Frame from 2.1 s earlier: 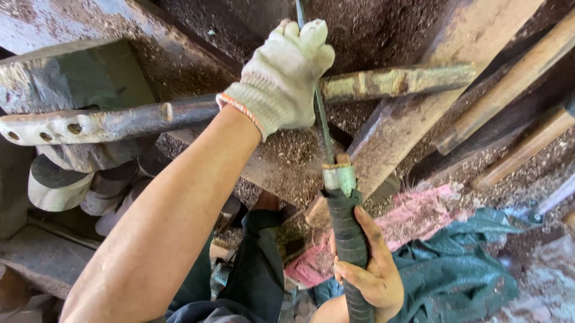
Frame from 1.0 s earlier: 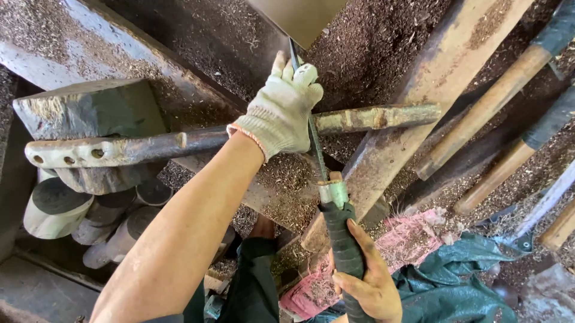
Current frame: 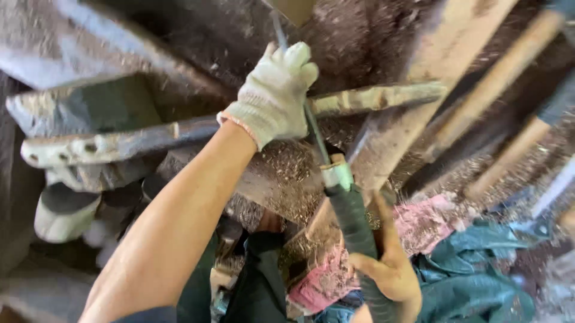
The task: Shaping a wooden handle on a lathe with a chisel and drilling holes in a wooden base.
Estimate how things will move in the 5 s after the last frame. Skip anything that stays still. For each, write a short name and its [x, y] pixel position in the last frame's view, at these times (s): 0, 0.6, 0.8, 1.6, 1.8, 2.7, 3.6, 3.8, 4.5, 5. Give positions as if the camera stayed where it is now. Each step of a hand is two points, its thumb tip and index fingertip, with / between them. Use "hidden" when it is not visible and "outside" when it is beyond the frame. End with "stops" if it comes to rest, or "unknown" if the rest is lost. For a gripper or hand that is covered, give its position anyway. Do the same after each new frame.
long chisel with black wrapped handle: [338, 179] [328, 181] [327, 188] [324, 187] [324, 187] [328, 187] [333, 182] [333, 181] [332, 180] [337, 178]
left hand: [293, 114]/[302, 84] [280, 115]/[287, 95] [277, 115]/[290, 85] [300, 89]/[293, 83] [301, 90]/[289, 88] [289, 107]/[292, 82] [294, 111]/[297, 80] [296, 104]/[295, 74] [301, 87]/[294, 75] [292, 114]/[298, 81]
right hand: [353, 260]/[375, 196] [335, 269]/[356, 189] [326, 273]/[352, 196] [327, 262]/[346, 200] [329, 261]/[341, 204] [334, 260]/[340, 210] [341, 256]/[346, 203] [343, 256]/[347, 204] [343, 252]/[346, 204] [349, 251]/[351, 202]

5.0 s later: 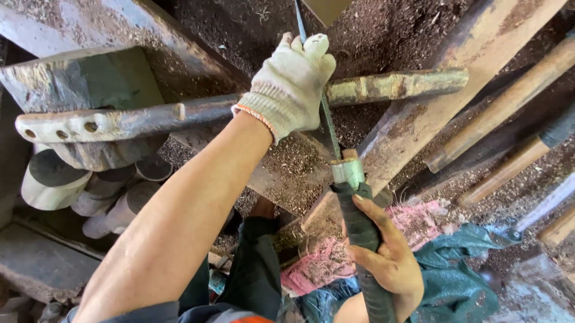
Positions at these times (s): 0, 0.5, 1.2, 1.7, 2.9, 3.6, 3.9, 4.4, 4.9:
long chisel with black wrapped handle: [348, 177] [344, 173] [344, 171] [340, 167] [341, 166] [339, 166] [337, 167] [335, 166] [346, 163]
left hand: [308, 102]/[320, 66] [298, 103]/[305, 70] [301, 99]/[310, 66] [305, 88]/[306, 44] [307, 91]/[309, 47] [301, 98]/[310, 60] [301, 100]/[307, 57] [296, 105]/[304, 61] [321, 59]/[311, 46]
right hand: [349, 253]/[357, 203] [347, 248]/[354, 198] [347, 246]/[354, 196] [344, 243]/[352, 192] [349, 241]/[356, 189] [346, 239]/[354, 190] [344, 240]/[351, 190] [344, 237]/[349, 188] [352, 238]/[357, 187]

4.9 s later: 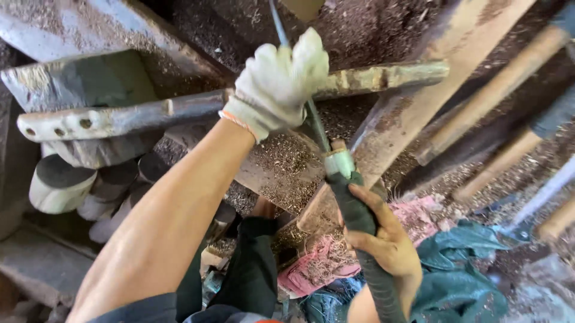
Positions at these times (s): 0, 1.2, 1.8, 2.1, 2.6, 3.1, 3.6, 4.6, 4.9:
long chisel with black wrapped handle: [340, 167] [367, 281] [327, 282] [319, 253] [303, 236] [306, 218] [304, 221] [283, 222] [278, 222]
wooden tool rest bar with three holes: [212, 103] [260, 145] [282, 123] [286, 129] [229, 129] stops
left hand: [310, 69]/[300, 57] [206, 143]/[212, 130] [225, 128]/[226, 113] [238, 127]/[240, 108] [310, 130]/[358, 122] [324, 119]/[348, 97] [321, 121]/[346, 104] [322, 124]/[342, 117] [325, 130]/[349, 118]
right hand: [350, 241]/[354, 190] [339, 313]/[362, 291] outside/[337, 311] outside/[319, 287] outside/[313, 257] [279, 308]/[319, 235] [278, 309]/[317, 233] [236, 309]/[296, 250] [225, 307]/[287, 247]

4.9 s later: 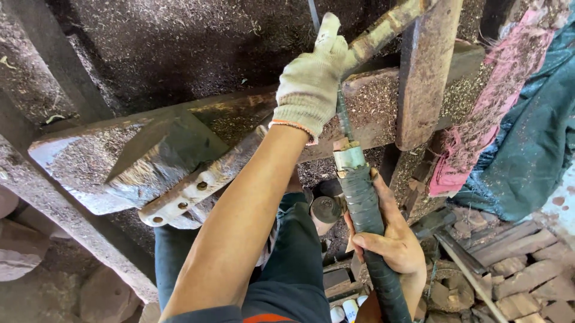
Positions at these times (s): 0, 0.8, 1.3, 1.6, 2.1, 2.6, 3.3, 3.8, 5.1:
long chisel with black wrapped handle: [349, 161] [360, 150] [363, 148] [361, 148] [362, 148] [364, 147] [362, 147] [358, 148] [345, 157]
left hand: [332, 68]/[342, 43] [321, 73]/[325, 46] [323, 65]/[328, 46] [323, 69]/[328, 50] [323, 73]/[326, 51] [321, 67]/[324, 48] [322, 66]/[325, 52] [317, 71]/[320, 55] [331, 57]/[335, 31]
right hand: [356, 240]/[371, 175] [383, 218]/[383, 153] [388, 211]/[383, 152] [387, 213]/[383, 153] [387, 211]/[384, 151] [393, 211]/[387, 150] [392, 209]/[385, 150] [384, 213]/[380, 153] [356, 231]/[370, 170]

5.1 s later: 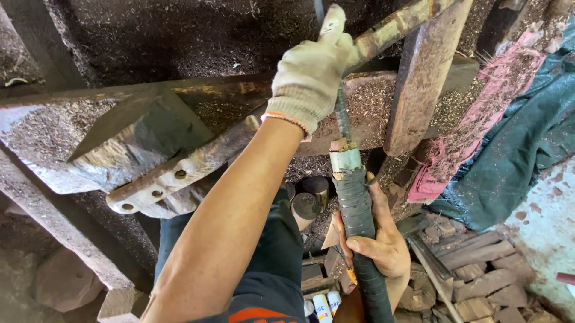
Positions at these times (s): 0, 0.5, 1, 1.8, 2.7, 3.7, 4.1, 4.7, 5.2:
long chisel with black wrapped handle: [346, 162] [364, 153] [374, 135] [364, 141] [356, 142] [371, 138] [376, 136] [376, 132] [373, 133]
wooden tool rest bar with three holes: [257, 118] [261, 111] [272, 102] stops
left hand: [342, 52]/[352, 24] [362, 41]/[346, 21] [335, 64]/[335, 42] [335, 74]/[342, 47] [353, 38]/[348, 28] [334, 86]/[345, 51] [338, 83]/[349, 51] [346, 43]/[342, 35] [335, 83]/[345, 53]
right hand: [351, 243]/[368, 179] [373, 232]/[389, 163] [399, 204]/[395, 141] [382, 217]/[386, 154] [356, 221]/[375, 162] [390, 212]/[392, 152] [399, 205]/[395, 145] [401, 203]/[398, 144] [393, 209]/[392, 149]

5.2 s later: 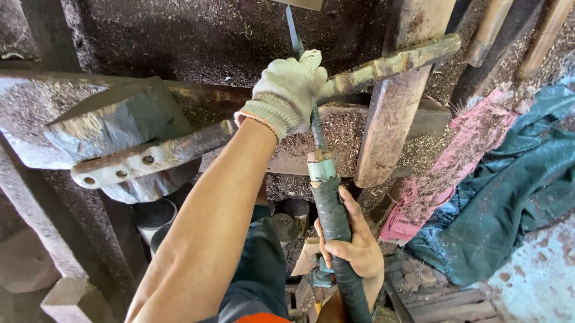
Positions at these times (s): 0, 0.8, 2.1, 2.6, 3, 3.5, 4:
long chisel with black wrapped handle: [322, 171] [312, 175] [303, 176] [300, 177] [305, 174] [313, 171] [322, 167]
left hand: [290, 121]/[302, 96] [296, 114]/[311, 88] [298, 104]/[310, 86] [299, 94]/[310, 78] [292, 105]/[309, 81] [290, 99]/[301, 80] [287, 108]/[299, 84]
right hand: [331, 248]/[342, 189] [309, 255]/[329, 197] [292, 254]/[318, 200] [288, 255]/[312, 199] [299, 254]/[321, 198] [319, 246]/[331, 188] [338, 238]/[342, 180]

